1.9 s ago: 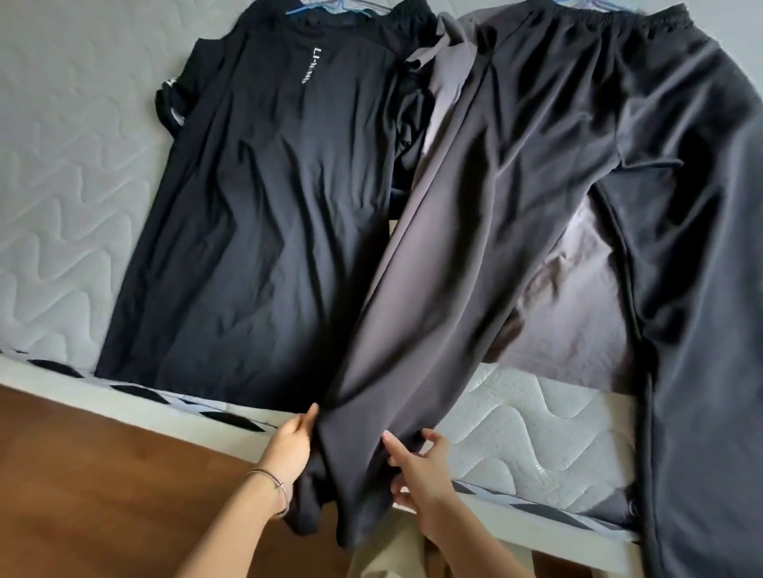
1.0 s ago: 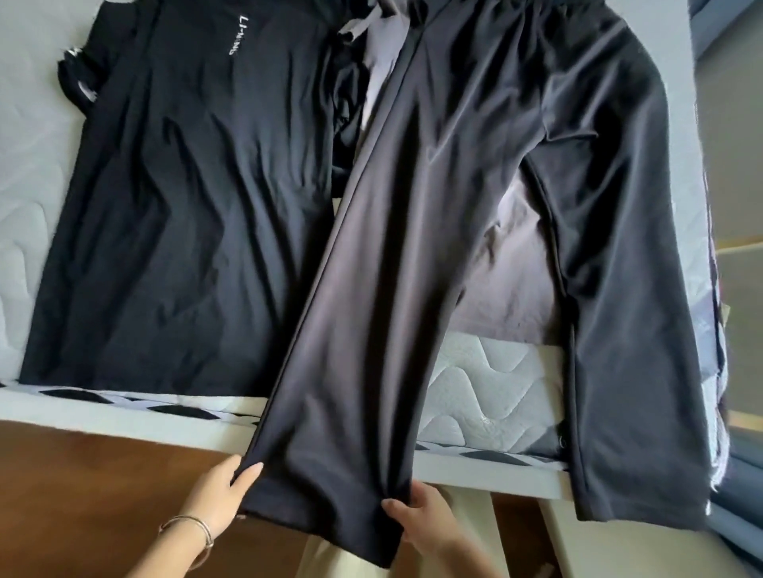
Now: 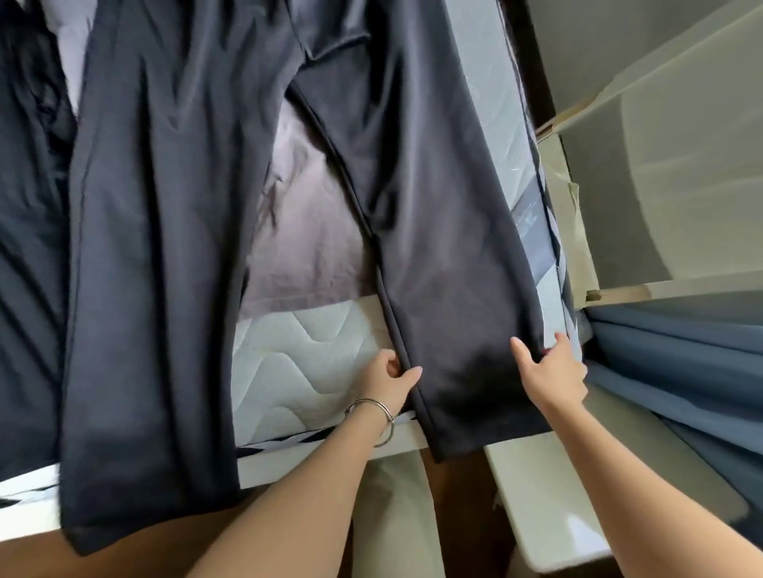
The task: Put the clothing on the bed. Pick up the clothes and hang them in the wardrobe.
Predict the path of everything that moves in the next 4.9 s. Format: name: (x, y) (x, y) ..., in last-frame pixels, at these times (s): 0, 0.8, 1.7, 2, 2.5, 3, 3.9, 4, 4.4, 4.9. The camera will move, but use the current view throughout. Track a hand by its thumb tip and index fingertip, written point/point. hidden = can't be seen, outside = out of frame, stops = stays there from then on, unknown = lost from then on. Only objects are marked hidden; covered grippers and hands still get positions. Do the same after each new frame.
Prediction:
dark grey trousers: (262, 107) (267, 78) (258, 84) stops
black T-shirt on blue hanger: (30, 262) (30, 262) (30, 262) (30, 262) (30, 262) (30, 262) (106, 191) (106, 192) (74, 185) outside
left hand: (421, 369)/(409, 370) (449, 467)/(462, 485) outside outside outside outside outside outside outside outside
right hand: (515, 341)/(552, 338) (582, 415)/(592, 421) (277, 507)/(289, 485) outside outside outside outside outside outside unknown

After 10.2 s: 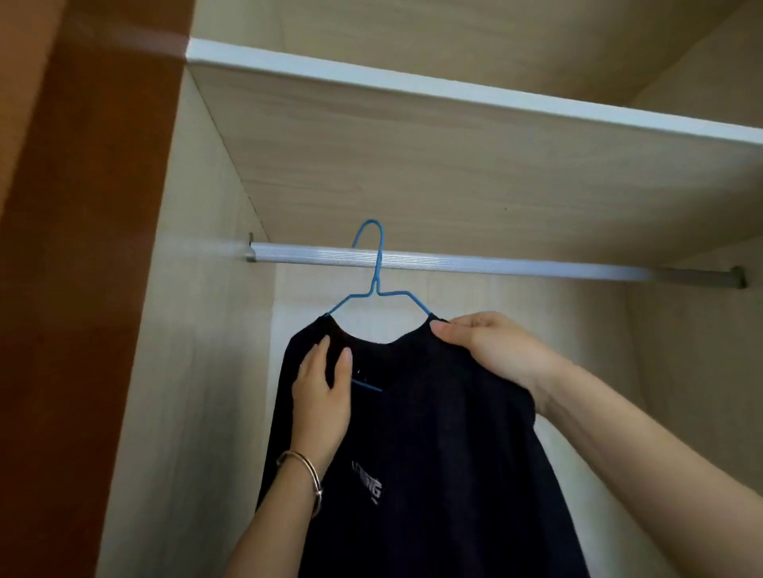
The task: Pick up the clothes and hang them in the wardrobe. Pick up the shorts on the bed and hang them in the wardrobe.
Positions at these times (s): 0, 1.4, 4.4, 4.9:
black T-shirt on blue hanger: (417, 477) outside hidden hidden
left hand: (346, 350)/(329, 329) outside unknown
right hand: (427, 327)/(423, 358) (314, 474)/(310, 452) unknown

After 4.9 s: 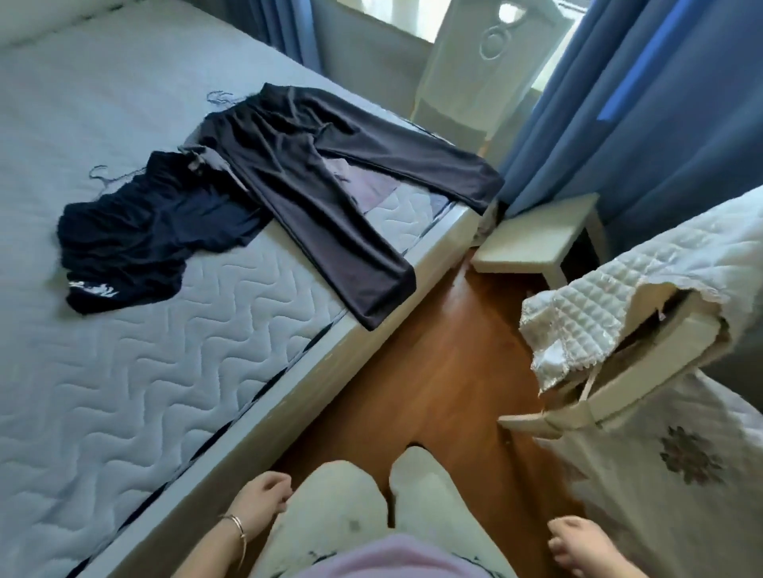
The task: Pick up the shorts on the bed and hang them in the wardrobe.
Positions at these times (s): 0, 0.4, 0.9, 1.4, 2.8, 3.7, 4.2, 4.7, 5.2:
navy shorts on purple hanger: (155, 232) (155, 232) (155, 232) (149, 224) (112, 187) outside outside hidden hidden
left hand: (288, 480)/(295, 484) (231, 509)/(242, 515) (177, 345)/(180, 347) (142, 246)/(130, 251) (97, 195)/(83, 191) outside unknown
right hand: (550, 527)/(548, 541) (426, 356)/(420, 361) (323, 266)/(323, 275) (186, 196)/(186, 201) (72, 130)/(69, 137) outside unknown

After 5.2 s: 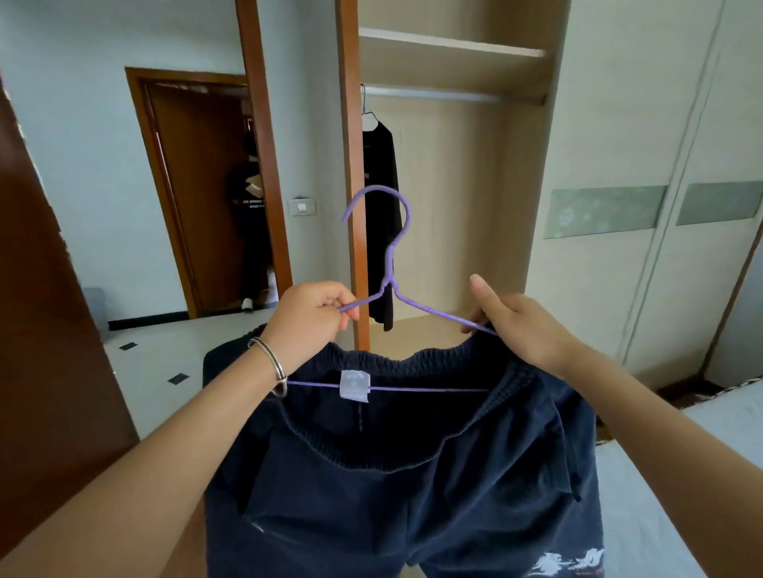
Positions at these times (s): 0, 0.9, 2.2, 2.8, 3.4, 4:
navy shorts on purple hanger: (405, 489) (406, 331) (489, 259) (487, 229) (450, 200) (447, 177)
left hand: (326, 310)/(357, 321) (357, 218)/(345, 236) (457, 197)/(461, 198) (470, 171)/(465, 176) (418, 133)/(416, 131) (443, 129)/(439, 126)
right hand: (471, 277)/(461, 337) (434, 222)/(422, 225) (516, 200)/(511, 196) (497, 171)/(493, 165) (455, 136)/(458, 138) (454, 109)/(459, 109)

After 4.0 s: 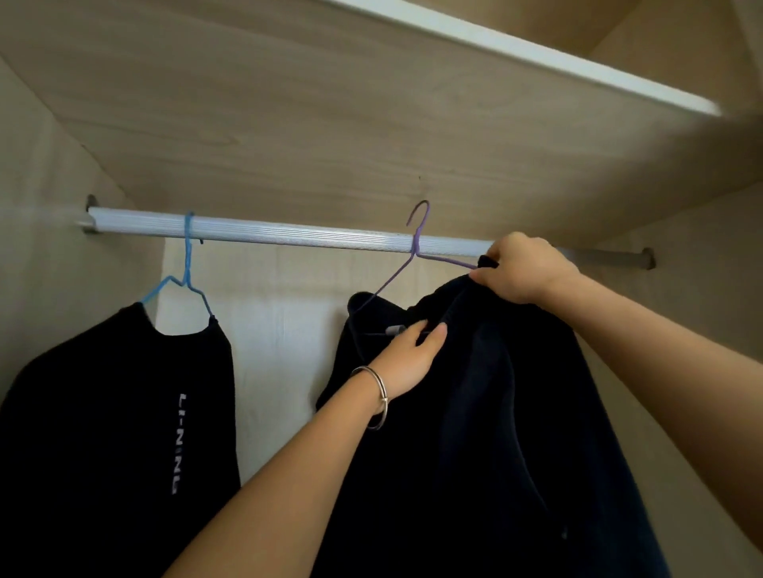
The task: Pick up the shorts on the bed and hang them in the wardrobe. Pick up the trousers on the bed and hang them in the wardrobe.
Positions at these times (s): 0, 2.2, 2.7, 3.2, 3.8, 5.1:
navy shorts on purple hanger: (477, 441) outside hidden hidden hidden hidden

